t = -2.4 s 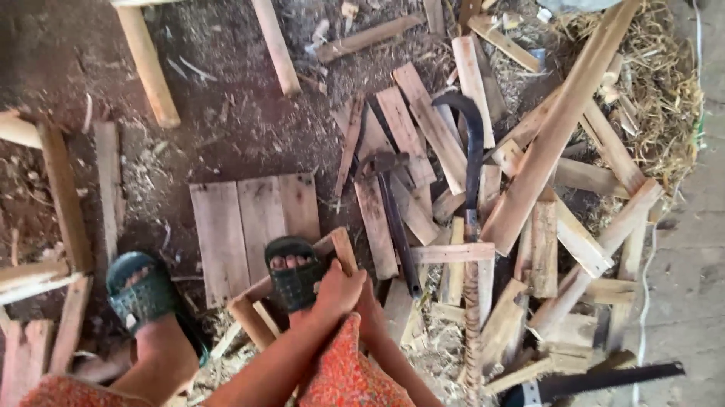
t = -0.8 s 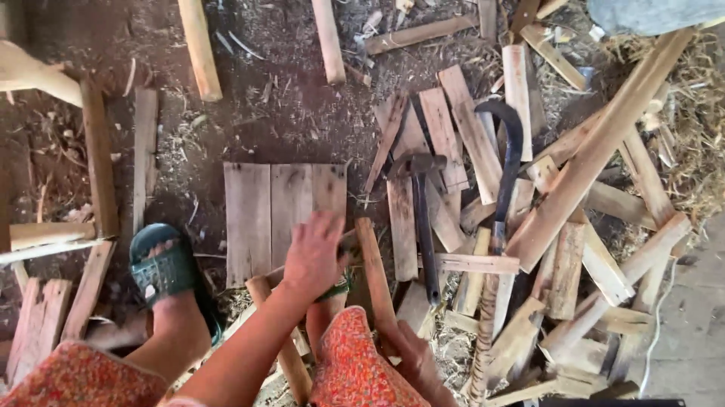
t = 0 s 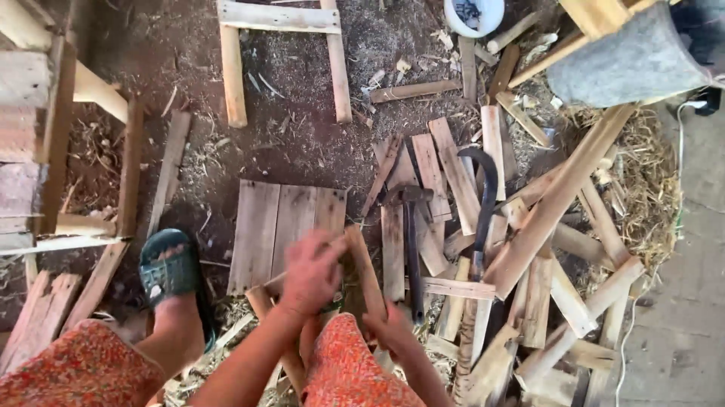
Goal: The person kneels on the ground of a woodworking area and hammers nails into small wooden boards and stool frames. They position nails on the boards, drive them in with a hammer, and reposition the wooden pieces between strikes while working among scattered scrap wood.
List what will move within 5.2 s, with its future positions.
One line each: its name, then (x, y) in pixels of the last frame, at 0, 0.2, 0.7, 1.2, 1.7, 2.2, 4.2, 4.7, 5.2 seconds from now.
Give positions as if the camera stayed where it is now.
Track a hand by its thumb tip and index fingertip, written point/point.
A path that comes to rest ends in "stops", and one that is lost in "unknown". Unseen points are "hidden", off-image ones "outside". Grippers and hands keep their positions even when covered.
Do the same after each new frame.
round wooden stool leg: (367, 277) (339, 276) (325, 249) (394, 282) (418, 307) (452, 333) hidden hidden hidden
round wooden stool leg: (283, 348) (284, 360) (264, 296) (271, 303) (284, 317) (319, 355) hidden hidden hidden
flat wooden crosspiece slat: (304, 263) (285, 260) (257, 226) (364, 296) (394, 337) outside hidden hidden hidden
left hand: (334, 266)/(339, 242) (312, 247)/(307, 240) (265, 235)/(273, 222) (368, 320)/(382, 309) (387, 377)/(418, 360) outside/(440, 405) (320, 209)/(354, 220) (316, 219)/(348, 229) (320, 230)/(352, 247)
right hand: (366, 320)/(367, 303) (344, 323)/(357, 297) (345, 300)/(342, 263) (382, 268)/(399, 267) (387, 321)/(388, 296) outside/(436, 394) unknown

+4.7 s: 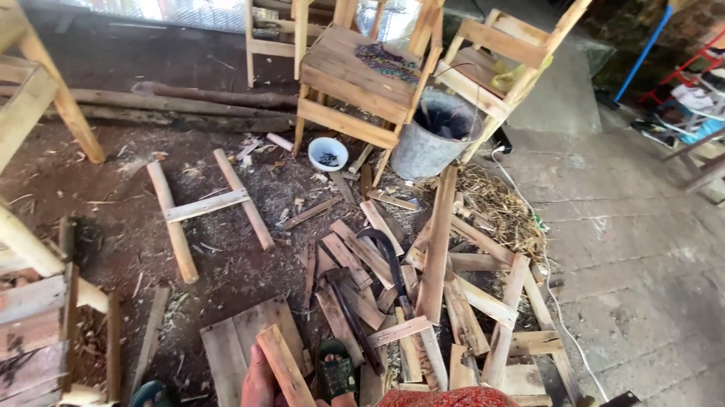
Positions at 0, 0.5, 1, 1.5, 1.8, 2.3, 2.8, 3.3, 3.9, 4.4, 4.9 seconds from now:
round wooden stool leg: hidden hidden (316, 395) (325, 394) (302, 396) (370, 345) (317, 365) (408, 362) (333, 287) (334, 224) (334, 224)
round wooden stool leg: hidden hidden hidden hidden outside (272, 399) (274, 362) outside (261, 394) (258, 383) (272, 345)
flat wooden crosspiece slat: hidden hidden hidden (282, 353) (284, 351) (328, 388) (291, 366) (239, 379) (219, 342) (228, 333) (255, 284)
left hand: (252, 351)/(284, 353) (253, 353)/(285, 359) (289, 363)/(299, 347) (282, 365)/(286, 370) (282, 359)/(297, 368) (331, 397)/(321, 401) (280, 372)/(285, 346) (237, 344)/(258, 351) (219, 336)/(217, 311) (231, 291)/(247, 298) (255, 246)/(269, 264)

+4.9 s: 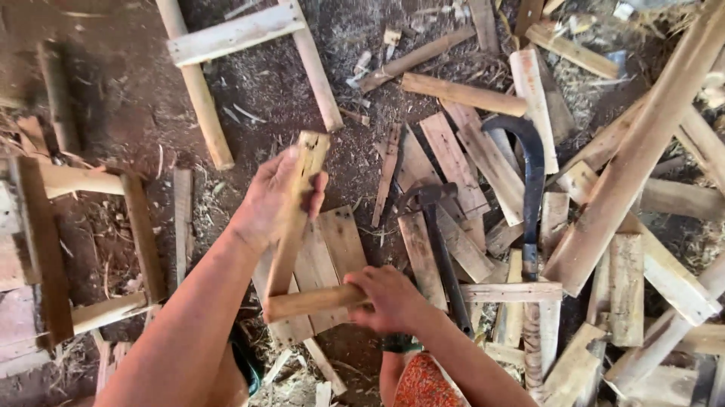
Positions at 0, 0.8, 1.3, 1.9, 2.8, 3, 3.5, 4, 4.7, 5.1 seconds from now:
round wooden stool leg: (323, 300) (406, 333) (451, 331) (487, 338) (448, 309) (446, 329) (418, 319) (406, 251) (417, 279) (408, 305)
flat wooden crosspiece slat: (293, 220) (386, 235) (386, 336) outside outside outside outside outside (288, 272) (245, 216)
left hand: (295, 142)/(321, 179) (390, 265)/(381, 283) (353, 290)/(360, 305) outside/(323, 385) (298, 400)/(306, 380) outside/(304, 386) outside (314, 369)/outside (251, 293)/(248, 288) (324, 245)/(313, 193)
right hand: (353, 325)/(347, 282) (435, 337)/(436, 323) (473, 341)/(484, 313) (496, 398)/(494, 331) (462, 370)/(465, 335) (445, 393)/(456, 349) (404, 388)/(429, 342) (380, 301)/(397, 276) (415, 327)/(412, 314) (417, 359)/(400, 336)

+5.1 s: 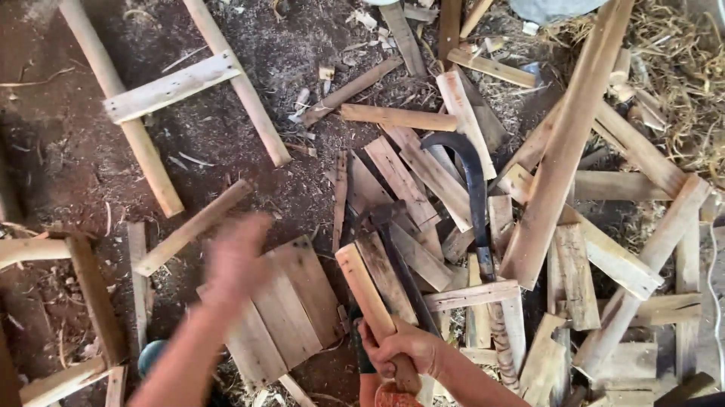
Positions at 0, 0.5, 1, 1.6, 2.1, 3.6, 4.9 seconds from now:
round wooden stool leg: (372, 305) (266, 339) (296, 301) (294, 302) (295, 304) (293, 311) (284, 318)
claw hammer with dark handle: (398, 262) (398, 262) (408, 258) (391, 282) (360, 287) (295, 296) (206, 341)
left hand: (287, 255)/(272, 206) (304, 278)/(288, 257) (323, 289)/(298, 266) (317, 277)/(303, 259) (321, 280)/(302, 262) (329, 285)/(312, 257) (331, 283)/(316, 254)
right hand: (383, 355)/(366, 335) (404, 276)/(406, 251) (411, 260)/(419, 238) (420, 249)/(413, 242) (374, 282)/(382, 262) (370, 298)/(368, 266) (336, 373)/(345, 362)

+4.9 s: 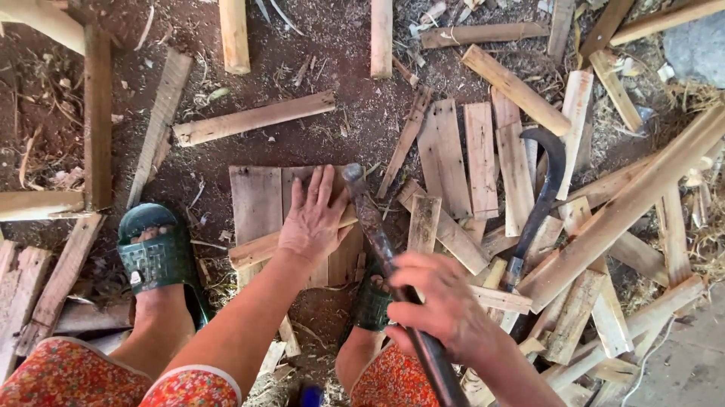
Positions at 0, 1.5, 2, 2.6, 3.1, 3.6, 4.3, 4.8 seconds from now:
round wooden stool leg: (290, 237) (344, 244) (338, 207) (359, 221) (353, 217) (346, 222) (353, 218) (351, 213)
claw hammer with dark handle: (397, 277) (437, 269) (514, 283) (408, 279) (407, 286) (413, 292) (401, 303) (394, 303)
left hand: (351, 221)/(346, 185) (342, 250)/(335, 225) (321, 221)/(321, 229) (349, 226)/(349, 225) (346, 225)/(343, 220) (335, 235)/(338, 224) (350, 234)/(339, 225) (349, 226)/(344, 224)
right hand: (386, 324)/(394, 315) (424, 229)/(419, 225) (496, 294)/(515, 261) (393, 274)/(396, 243) (395, 282)/(397, 243) (397, 274)/(394, 248) (410, 342)/(393, 318) (377, 345)/(383, 345)

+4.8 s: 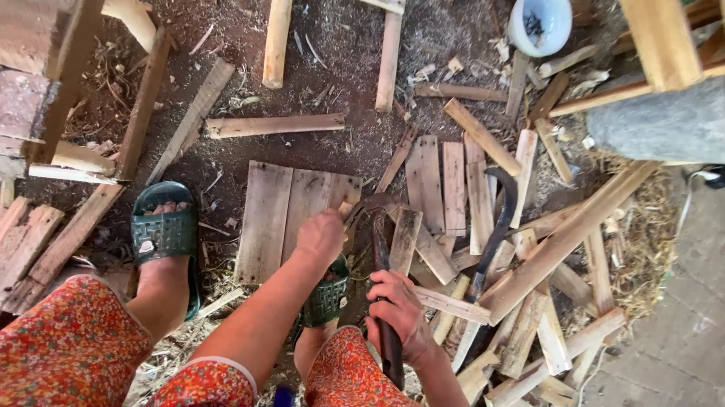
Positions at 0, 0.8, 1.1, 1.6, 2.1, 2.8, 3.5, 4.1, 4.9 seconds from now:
round wooden stool leg: (341, 218) (344, 217) (343, 215) (327, 230) (313, 219) (319, 216) (320, 221) (313, 222) (308, 209)
claw hammer with dark handle: (384, 283) (400, 246) (417, 258) (434, 290) (399, 291) (378, 299) (391, 307) (378, 301) (386, 311)
left hand: (337, 229)/(333, 227) (345, 226)/(333, 219) (306, 295)/(302, 276) (287, 246)/(289, 232) (284, 175)/(290, 163) (304, 166)/(304, 147) (308, 171)/(308, 157) (311, 166)/(309, 156) (314, 184)/(312, 160)
right hand: (366, 319)/(373, 316) (383, 237)/(391, 237) (398, 262)/(408, 238) (430, 316)/(440, 279) (393, 308)/(391, 295) (362, 300)/(355, 277) (382, 311)/(373, 276) (404, 320)/(376, 312) (407, 336)/(395, 326)

